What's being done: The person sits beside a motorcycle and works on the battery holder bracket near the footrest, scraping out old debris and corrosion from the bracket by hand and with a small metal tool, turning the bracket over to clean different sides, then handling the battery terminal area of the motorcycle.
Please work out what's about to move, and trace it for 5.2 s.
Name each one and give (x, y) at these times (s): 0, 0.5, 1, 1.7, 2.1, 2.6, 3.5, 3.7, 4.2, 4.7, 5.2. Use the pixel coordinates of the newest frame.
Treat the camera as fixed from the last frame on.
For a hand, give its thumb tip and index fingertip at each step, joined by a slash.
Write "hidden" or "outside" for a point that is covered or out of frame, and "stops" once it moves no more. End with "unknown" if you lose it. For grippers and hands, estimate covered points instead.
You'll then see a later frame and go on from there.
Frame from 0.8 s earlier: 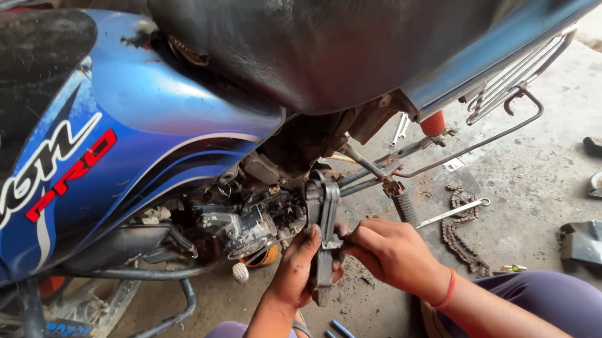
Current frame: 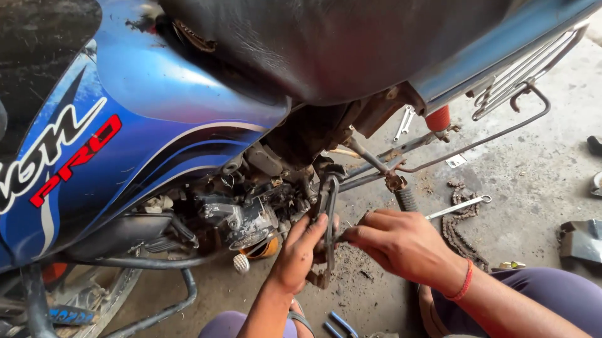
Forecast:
dark grimy elongated bracket: (325, 230) (325, 227) (333, 234) (332, 233) (331, 235) (337, 241) (341, 249) (339, 249) (344, 248) (343, 250) (332, 258)
small thin metal scraping tool: (340, 240) (357, 200) (365, 191) (346, 214) hidden hidden hidden hidden (358, 207) (363, 187) (340, 237)
left hand: (319, 218)/(335, 218) (326, 221)/(336, 227) (324, 220)/(341, 219) (302, 213)/(340, 218) (321, 219)/(332, 210) (336, 227)/(345, 223) (340, 231)/(348, 218) (338, 230)/(345, 224) (338, 224)/(342, 218) (341, 226)/(346, 219) (308, 216)/(329, 212)
right hand: (354, 248)/(353, 237) (368, 206)/(363, 201) (373, 201)/(374, 187) (351, 222)/(347, 213) (349, 238)/(347, 225) (350, 225)/(352, 218) (360, 223)/(372, 218) (354, 222)/(365, 216) (368, 213)/(372, 210) (369, 199)/(375, 194) (352, 241)/(351, 233)

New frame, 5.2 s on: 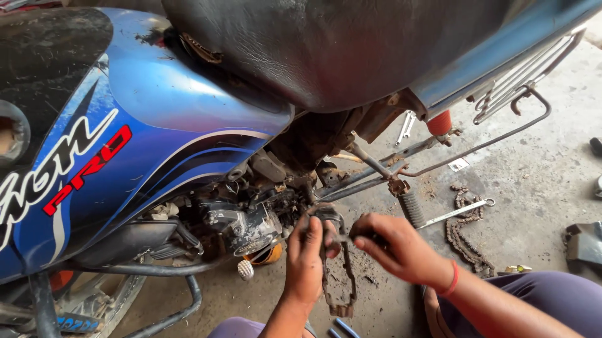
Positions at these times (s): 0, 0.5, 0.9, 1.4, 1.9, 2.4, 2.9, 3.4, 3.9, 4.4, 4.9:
dark grimy elongated bracket: (337, 260) (341, 259) (348, 263) (349, 262) (343, 262) (344, 251) (276, 211) (313, 222) (320, 272) (321, 268) (373, 239)
small thin metal scraping tool: (344, 239) (332, 234) (331, 226) (340, 204) (350, 204) (360, 200) (354, 196) hidden hidden hidden hidden
dirty gray-brown rag: (394, 333) (394, 333) (394, 333) (394, 333) (394, 333) (394, 333) (394, 333) (355, 331) (314, 268) (279, 289) (348, 224)
left hand: (313, 219)/(333, 215) (294, 226)/(329, 227) (297, 222)/(329, 229) (302, 235)/(334, 238) (290, 238)/(323, 241) (333, 234)/(337, 217) (290, 229)/(270, 179) (315, 226)/(320, 199) (298, 233)/(336, 218) (288, 244)/(327, 241) (378, 259)/(381, 219)
right hand: (357, 244)/(356, 236) (344, 241)/(344, 235) (343, 231)/(344, 229) (352, 212)/(357, 212) (360, 211)/(365, 208) (368, 209)/(367, 194) (353, 206)/(353, 189) (362, 321)/(359, 308) (359, 267)/(359, 231) (313, 252)/(305, 226) (386, 188)/(387, 177)

